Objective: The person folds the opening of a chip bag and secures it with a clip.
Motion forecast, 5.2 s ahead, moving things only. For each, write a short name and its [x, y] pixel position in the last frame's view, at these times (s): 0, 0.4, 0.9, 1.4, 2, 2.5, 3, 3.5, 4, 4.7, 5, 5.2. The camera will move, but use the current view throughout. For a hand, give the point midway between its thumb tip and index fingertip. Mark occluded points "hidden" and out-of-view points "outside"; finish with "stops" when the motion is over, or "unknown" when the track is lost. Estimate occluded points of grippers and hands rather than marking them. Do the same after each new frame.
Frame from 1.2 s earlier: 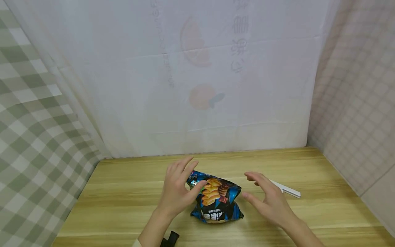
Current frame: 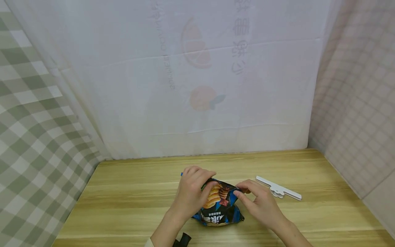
left hand: [222, 181] [220, 182] [218, 182] [216, 183] [218, 189] [221, 186] [220, 183] stops
right hand: [240, 193] [241, 194] [240, 194] [243, 195] [240, 197] [240, 193] [240, 194] [241, 194] [239, 193] [259, 187] [267, 188] [269, 189]

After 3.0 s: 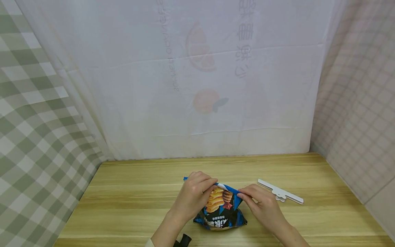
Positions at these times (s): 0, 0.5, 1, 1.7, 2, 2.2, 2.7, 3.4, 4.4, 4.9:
white bag clip: [280, 192] [280, 192] [280, 192] [280, 192] [280, 192] [280, 192] [277, 192] [277, 192] [285, 186] [283, 183]
right hand: [242, 196] [243, 197] [241, 196] [261, 190] [268, 191] [271, 192] [276, 196] [277, 197] [289, 186] [290, 181]

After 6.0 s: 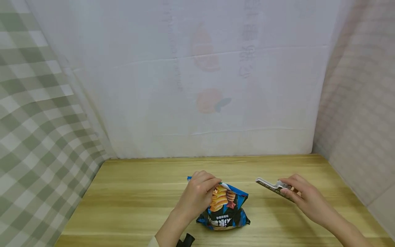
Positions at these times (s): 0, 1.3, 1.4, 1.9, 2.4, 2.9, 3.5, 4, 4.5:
white bag clip: [278, 189] [266, 200] [266, 200] [261, 198] [257, 196] [252, 194] [244, 192] [240, 190] [237, 189]
right hand: [285, 188] [275, 202] [274, 202] [269, 200] [264, 197] [259, 196] [252, 193] [249, 192] [245, 191]

